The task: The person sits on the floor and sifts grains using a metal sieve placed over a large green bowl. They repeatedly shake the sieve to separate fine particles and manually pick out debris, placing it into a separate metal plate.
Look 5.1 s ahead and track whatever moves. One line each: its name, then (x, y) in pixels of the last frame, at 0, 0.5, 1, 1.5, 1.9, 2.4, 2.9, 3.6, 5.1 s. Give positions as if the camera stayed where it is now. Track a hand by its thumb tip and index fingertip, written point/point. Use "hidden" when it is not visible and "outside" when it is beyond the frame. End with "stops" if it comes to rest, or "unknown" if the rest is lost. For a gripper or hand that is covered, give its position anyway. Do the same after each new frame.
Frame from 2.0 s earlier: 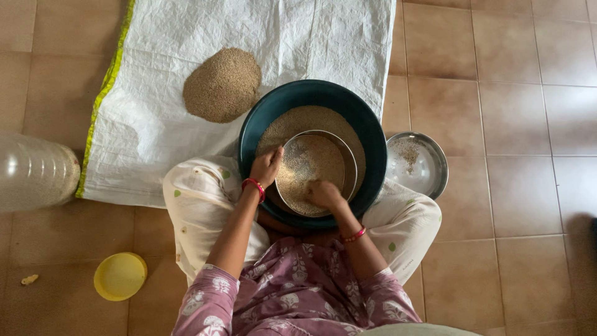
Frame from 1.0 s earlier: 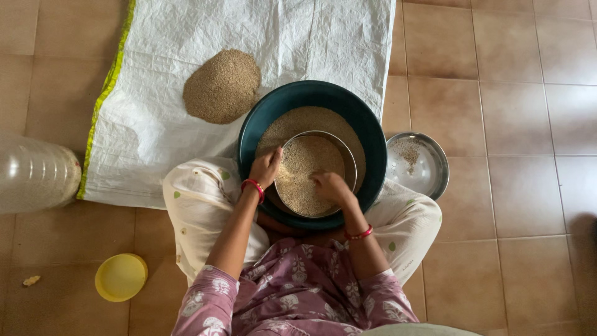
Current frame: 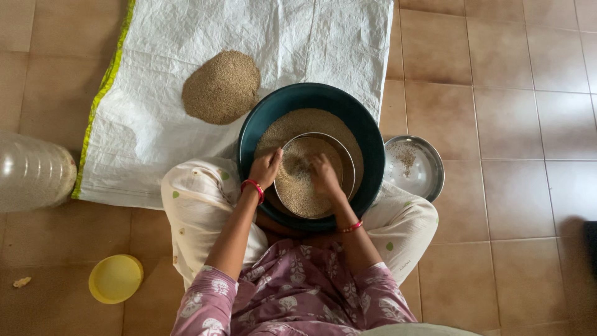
left hand: (281, 150)/(281, 149) (278, 150)/(279, 156) (279, 150)/(281, 148) (279, 150)/(281, 149) (278, 150)/(279, 145) (278, 150)/(279, 149) (278, 149)/(279, 148) (278, 148)/(279, 148) (272, 152)/(269, 139)
right hand: (316, 171)/(306, 157) (318, 164)/(321, 143) (283, 167)/(279, 161) (291, 169)/(288, 143) (302, 209)/(292, 206) (319, 168)/(301, 156) (298, 189)/(286, 186) (289, 190)/(278, 185) (349, 172)/(361, 152)

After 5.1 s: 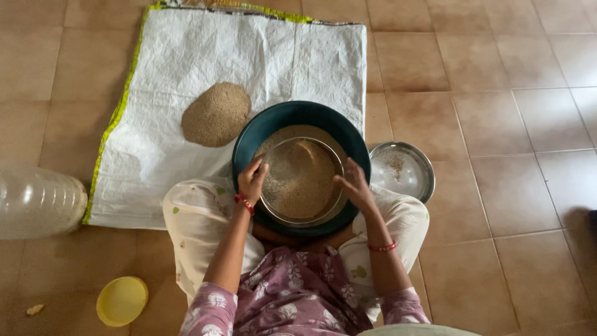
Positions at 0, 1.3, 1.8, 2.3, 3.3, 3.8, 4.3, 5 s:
round metal sieve: (301, 181) (279, 160) (283, 159) (284, 159) (278, 154) (292, 152) (304, 164) (275, 163)
left hand: (265, 165)/(263, 154) (226, 154)/(242, 147) (229, 149)/(243, 138) (229, 147)/(242, 135) (225, 147)/(236, 136) (239, 152)/(248, 140) (255, 151)/(257, 142) (213, 147)/(232, 142)
right hand: (338, 177)/(348, 159) (337, 173)/(328, 156) (340, 174)/(333, 156) (350, 172)/(331, 157) (344, 173)/(326, 157) (356, 169)/(338, 154) (365, 169)/(347, 154) (338, 169)/(323, 154)

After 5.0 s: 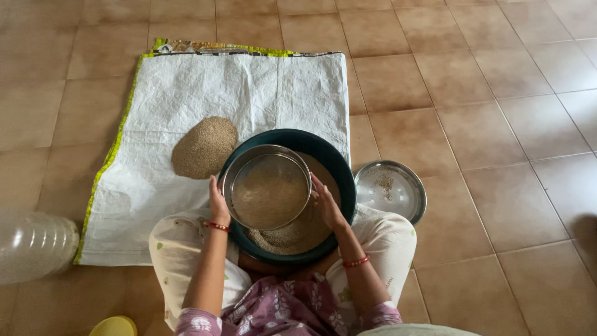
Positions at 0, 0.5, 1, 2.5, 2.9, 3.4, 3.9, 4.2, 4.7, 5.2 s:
round metal sieve: (267, 188) (274, 188) (275, 190) (279, 183) (307, 183) (314, 186) (291, 195) (291, 198) (289, 204) (286, 206)
left hand: (209, 178)/(228, 173) (220, 180)/(236, 175) (221, 182)/(236, 180) (226, 180)/(238, 171) (245, 188)/(258, 180) (260, 197)/(269, 183) (266, 203)/(247, 182) (295, 200)/(278, 175) (320, 228)/(328, 205) (314, 228)/(318, 200)
right hand: (325, 188)/(312, 175) (331, 187)/(317, 175) (331, 188)/(320, 176) (336, 181)/(319, 173) (362, 176)/(344, 165) (369, 175)/(347, 166) (329, 195)/(324, 186) (329, 196)/(327, 182) (325, 199)/(323, 187) (326, 198)/(322, 183)

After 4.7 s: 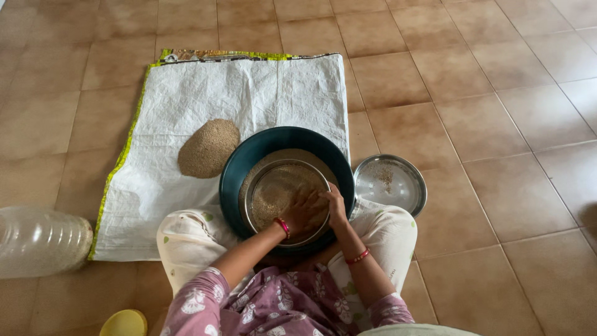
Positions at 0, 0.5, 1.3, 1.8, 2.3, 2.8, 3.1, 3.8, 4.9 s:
round metal sieve: (288, 201) (286, 203) (285, 201) (288, 199) (290, 198) (300, 176) (304, 164) (289, 183) (284, 181)
left hand: (319, 223)/(326, 200) (314, 223)/(317, 195) (315, 210)/(310, 184) (316, 208)/(315, 182) (314, 206)/(313, 179) (297, 183)/(289, 159) (278, 184)/(259, 167) (277, 179)/(270, 158) (317, 180)/(304, 157)
right hand: (323, 194)/(321, 182) (323, 193)/(319, 179) (323, 192)/(320, 179) (324, 192)/(322, 177) (325, 193)/(324, 177) (335, 187)/(332, 180) (330, 190)/(329, 181) (324, 191)/(319, 190) (312, 204)/(309, 187)

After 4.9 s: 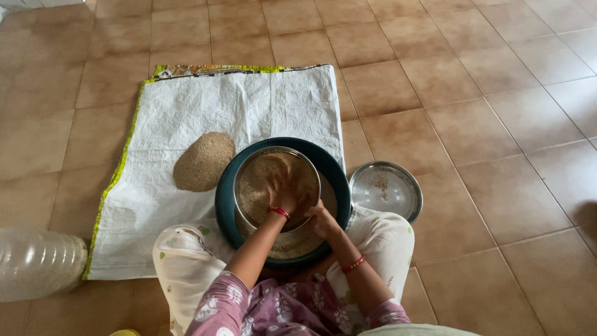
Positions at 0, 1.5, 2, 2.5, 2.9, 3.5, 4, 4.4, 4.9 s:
round metal sieve: (277, 189) (300, 179) (283, 199) (307, 185) (287, 194) (301, 187) (284, 197) (286, 199) (285, 210)
left hand: (310, 188)/(296, 165) (278, 178)/(278, 173) (224, 202)/(236, 188) (228, 202)/(242, 187) (229, 201)/(244, 186) (224, 203)/(236, 187) (230, 202)/(239, 186) (250, 206)/(244, 186) (258, 215)/(254, 187)
right hand: (306, 212)/(302, 195) (321, 199)/(314, 195) (314, 213)/(316, 207) (322, 210)/(325, 204) (310, 216)/(320, 203) (317, 210)/(315, 204) (314, 215)/(315, 208) (319, 212)/(319, 206) (306, 203)/(319, 199)

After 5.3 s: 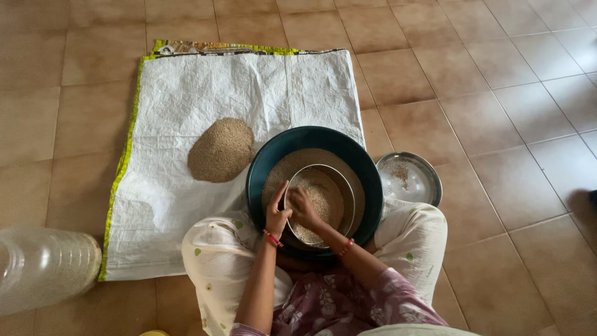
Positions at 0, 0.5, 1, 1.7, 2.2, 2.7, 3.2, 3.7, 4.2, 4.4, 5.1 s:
left hand: (289, 210)/(286, 182) (289, 212)/(288, 181) (288, 211)/(287, 180) (288, 213)/(291, 184) (287, 213)/(288, 184) (287, 208)/(286, 186) (280, 196)/(283, 191) stops
right hand: (293, 209)/(286, 200) (321, 194)/(333, 179) (308, 215)/(295, 208) (326, 199)/(335, 182) (325, 218)/(326, 204) (317, 227)/(314, 227) (330, 202)/(321, 198) (306, 203)/(292, 199) (306, 203)/(290, 192) (305, 201)/(292, 200) (306, 200)/(290, 189)

